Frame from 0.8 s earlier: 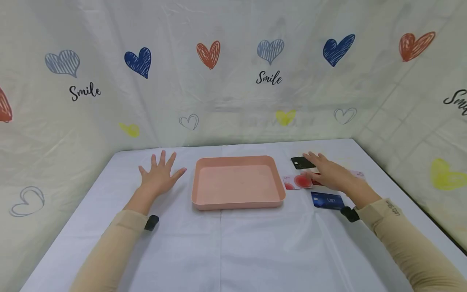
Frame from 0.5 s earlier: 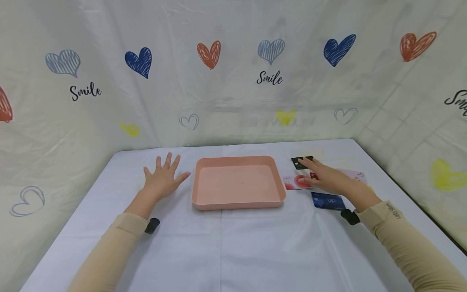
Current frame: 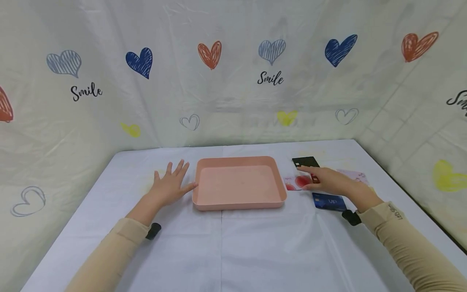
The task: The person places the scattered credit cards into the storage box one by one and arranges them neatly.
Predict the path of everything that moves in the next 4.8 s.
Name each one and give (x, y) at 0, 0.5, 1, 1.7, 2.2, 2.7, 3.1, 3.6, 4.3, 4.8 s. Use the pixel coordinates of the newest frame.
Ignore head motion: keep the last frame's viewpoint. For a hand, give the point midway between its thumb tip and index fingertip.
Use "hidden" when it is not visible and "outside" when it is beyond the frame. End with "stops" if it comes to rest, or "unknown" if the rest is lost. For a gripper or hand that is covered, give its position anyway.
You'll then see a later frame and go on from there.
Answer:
white card with red circles: (298, 182) (298, 182) (298, 182) (299, 183) (299, 182) (299, 181) (300, 177) (301, 169) (291, 164) (279, 163)
left hand: (197, 173) (200, 177) (205, 181) (207, 187) unknown
right hand: (306, 180) (307, 183) (310, 184) (311, 185) (311, 185) (310, 184) (312, 180) (313, 172) (304, 168) (292, 167)

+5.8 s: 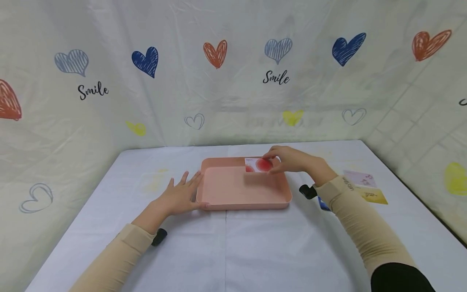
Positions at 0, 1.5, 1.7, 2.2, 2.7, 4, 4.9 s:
white card with red circles: (258, 165) (237, 168) (234, 170) (230, 171) (225, 172) (218, 173) (218, 174)
right hand: (273, 167) (249, 171) (246, 172) (241, 174) (237, 176) (230, 179) (230, 180)

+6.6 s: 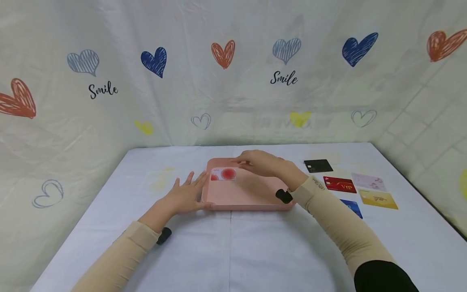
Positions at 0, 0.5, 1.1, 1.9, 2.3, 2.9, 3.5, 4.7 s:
right hand: (242, 166) (254, 158) (271, 153) (297, 151) (307, 152) (318, 154) (333, 160) (333, 166)

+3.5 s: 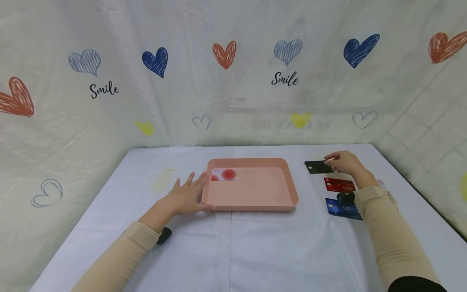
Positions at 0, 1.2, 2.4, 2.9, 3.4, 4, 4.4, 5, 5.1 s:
black credit card: (319, 166) (320, 166) (323, 166) (321, 165) (319, 161) (318, 159) (312, 160) (299, 162) (296, 163)
right hand: (334, 161) (334, 167) (341, 162) (341, 161) (337, 159) (336, 157) (329, 157) (314, 160) (312, 160)

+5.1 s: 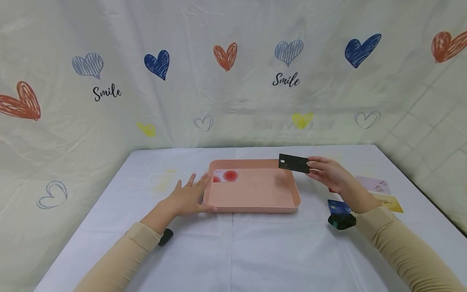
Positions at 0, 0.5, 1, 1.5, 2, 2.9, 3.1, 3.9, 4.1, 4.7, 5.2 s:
black credit card: (294, 163) (280, 165) (265, 169) (254, 173) (242, 179) (229, 188) (228, 188) (225, 188) stops
right hand: (314, 161) (300, 162) (285, 166) (273, 170) (261, 175) (247, 183) (245, 185) (242, 183) (241, 183) (238, 189) (239, 190)

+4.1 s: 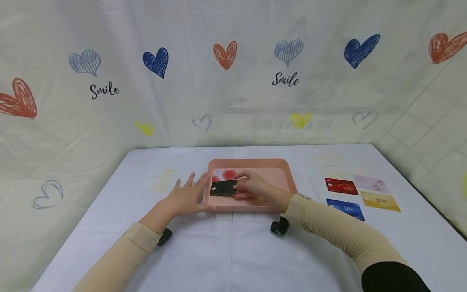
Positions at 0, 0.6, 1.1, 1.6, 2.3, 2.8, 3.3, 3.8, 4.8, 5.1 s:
right hand: (241, 182) (237, 188) (238, 189) (239, 189) (239, 188) (239, 189) (239, 188) (249, 180) (283, 170) (295, 168)

